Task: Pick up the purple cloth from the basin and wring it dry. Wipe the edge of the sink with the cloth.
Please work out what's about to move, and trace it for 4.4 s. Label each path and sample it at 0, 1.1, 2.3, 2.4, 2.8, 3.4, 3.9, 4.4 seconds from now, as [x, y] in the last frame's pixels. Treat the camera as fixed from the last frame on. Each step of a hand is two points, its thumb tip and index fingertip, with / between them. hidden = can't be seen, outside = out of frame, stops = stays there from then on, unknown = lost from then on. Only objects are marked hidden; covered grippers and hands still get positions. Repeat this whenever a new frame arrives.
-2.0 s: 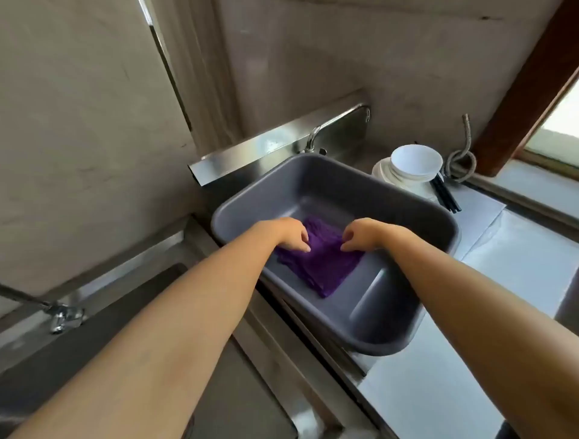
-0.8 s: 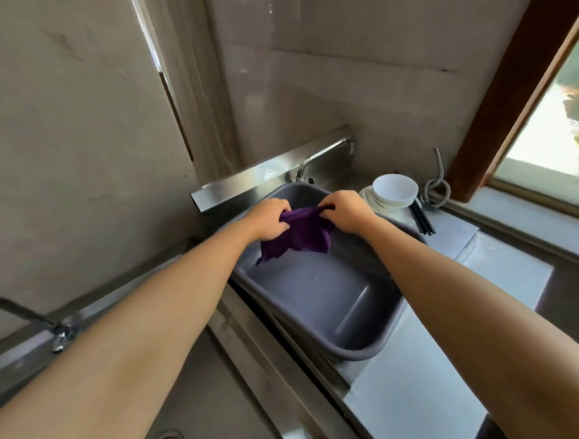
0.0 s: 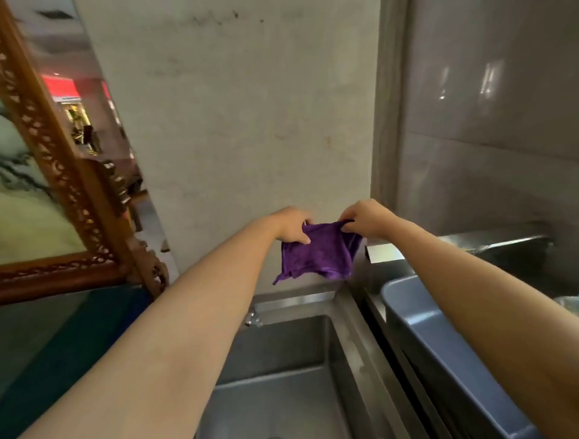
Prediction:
purple cloth: [317, 251] [141, 367] [170, 324] [171, 326] [178, 328] [222, 321] [177, 334] [176, 316]
left hand: [309, 240]/[309, 228] [130, 360]/[128, 366] [154, 338]/[158, 337] [155, 344]/[150, 334] [157, 349]/[150, 338] [161, 351]/[149, 338] stops
right hand: [344, 227]/[339, 224] [168, 339]/[166, 341] [159, 331]/[167, 318] [159, 338]/[166, 319] [171, 339]/[173, 323] [208, 326]/[225, 313] [165, 342]/[172, 330] [170, 321]/[171, 307]

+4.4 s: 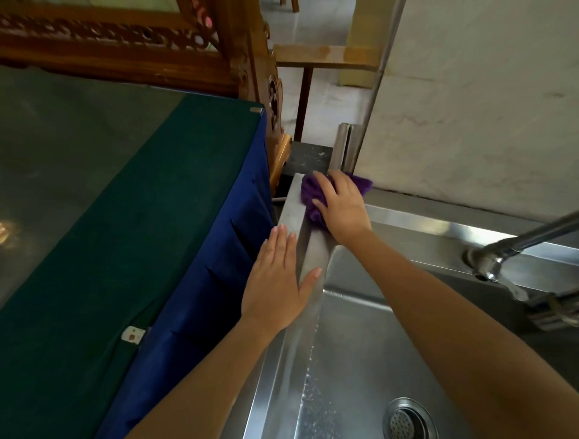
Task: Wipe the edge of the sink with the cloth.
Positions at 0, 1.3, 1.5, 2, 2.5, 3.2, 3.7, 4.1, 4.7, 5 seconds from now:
purple cloth: [327, 192] [293, 271] [287, 301] [263, 397] outside outside outside outside outside outside
left hand: [319, 265]/[290, 225] [280, 393]/[253, 348] [270, 438]/[245, 387] outside outside outside outside outside outside outside
right hand: [317, 198]/[321, 172] [271, 281]/[289, 242] [262, 313]/[282, 271] [231, 417]/[261, 353] outside outside outside outside outside outside

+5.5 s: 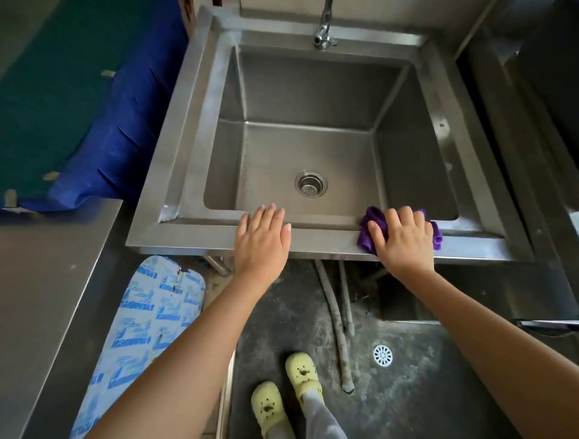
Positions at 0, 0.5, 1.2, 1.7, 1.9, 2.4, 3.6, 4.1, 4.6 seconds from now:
purple cloth: [396, 231] [343, 230] [274, 226] [396, 234] [396, 233] [425, 240] [467, 175] [458, 141] [447, 103]
left hand: [286, 222]/[280, 207] [288, 221]/[279, 204] [230, 228]/[215, 209] [228, 224]/[214, 204] [305, 223]/[301, 193] [415, 235]/[417, 216] [463, 179]/[467, 166] [455, 142]/[458, 131] [443, 102]/[447, 96]
right hand: [374, 221]/[389, 222] [316, 224]/[336, 223] [243, 227]/[264, 226] [370, 225]/[388, 223] [370, 227]/[384, 224] [478, 234]/[495, 219] [477, 195]/[498, 173] [467, 158]/[489, 141] [449, 122]/[471, 102]

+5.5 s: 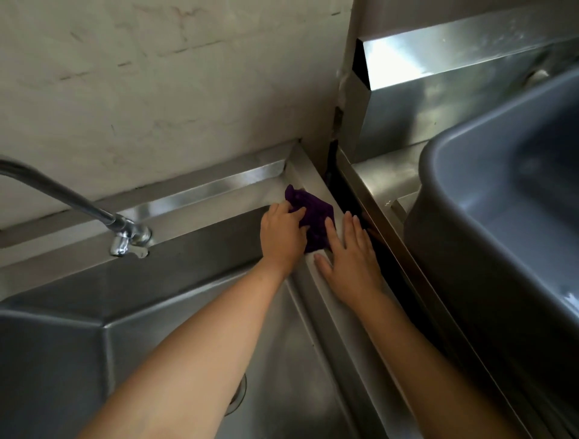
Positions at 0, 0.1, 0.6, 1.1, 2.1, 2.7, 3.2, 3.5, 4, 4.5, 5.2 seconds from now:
purple cloth: [310, 217] [306, 210] [293, 189] [289, 180] [215, 200] [232, 216] [175, 189] [217, 193] [278, 197] [243, 169] [307, 230]
left hand: [304, 223]/[305, 208] [301, 217]/[301, 202] [288, 194]/[289, 187] [284, 182]/[285, 175] [205, 206]/[203, 196] [203, 226]/[210, 216] [206, 249]/[170, 222] [207, 249]/[170, 222] [232, 218]/[211, 191] [234, 224]/[212, 197] [234, 222]/[212, 197]
right hand: [317, 249]/[331, 211] [312, 242]/[327, 203] [307, 210]/[312, 182] [303, 200]/[305, 171] [241, 184]/[237, 192] [226, 209]/[231, 192] [163, 207]/[157, 196] [212, 209]/[206, 196] [266, 212]/[272, 196] [230, 180]/[238, 163] [293, 242]/[302, 219]

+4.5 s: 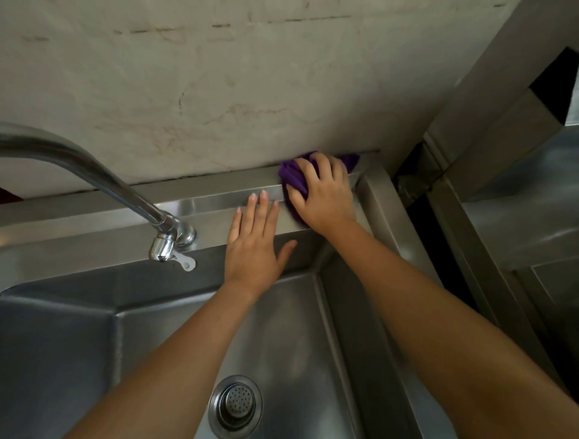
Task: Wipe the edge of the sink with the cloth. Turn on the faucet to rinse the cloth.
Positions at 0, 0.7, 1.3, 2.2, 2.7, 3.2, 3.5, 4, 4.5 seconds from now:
purple cloth: [312, 176] [381, 267] [354, 198] [374, 300] [253, 401] [171, 421] [149, 418] [144, 385] [139, 360]
left hand: [292, 240]/[270, 202] [293, 239]/[270, 202] [293, 243]/[271, 199] [281, 276]/[257, 238] [223, 397]/[251, 377] [148, 422]/[145, 417] outside/[153, 386] [135, 370]/[141, 358] [108, 355]/[128, 348]
right hand: [295, 187]/[306, 167] [363, 279]/[375, 251] [331, 206]/[342, 193] [355, 323]/[360, 289] [260, 386]/[246, 374] [195, 393]/[191, 382] [131, 395]/[126, 404] [192, 246]/[195, 260] [178, 246]/[166, 265]

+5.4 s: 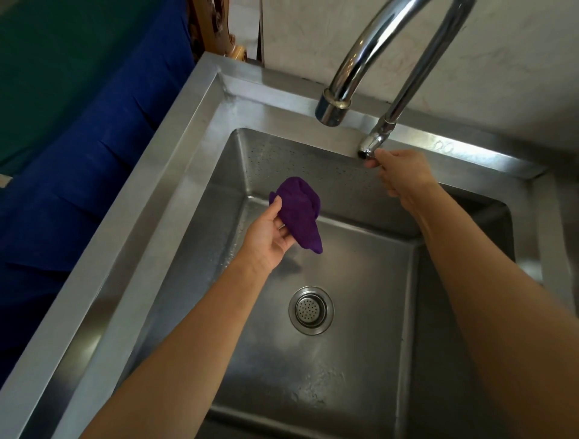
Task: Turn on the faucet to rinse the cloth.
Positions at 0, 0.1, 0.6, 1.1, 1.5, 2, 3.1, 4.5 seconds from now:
purple cloth: [299, 213] [300, 212] [303, 211] [307, 213] [318, 206] [305, 217] [303, 220] [290, 242]
left hand: [284, 198]/[294, 201] [285, 197]/[295, 199] [289, 196]/[298, 198] [293, 200]/[302, 200] [308, 186]/[323, 188] [286, 193]/[302, 201] [291, 191]/[307, 202] [288, 227]/[297, 241]
right hand: [376, 151]/[367, 166] [377, 151]/[369, 166] [378, 154]/[375, 157] [384, 134]/[376, 158] [339, 200]/[324, 201] [322, 187]/[308, 185] [286, 201]/[298, 204] [288, 213]/[293, 225]

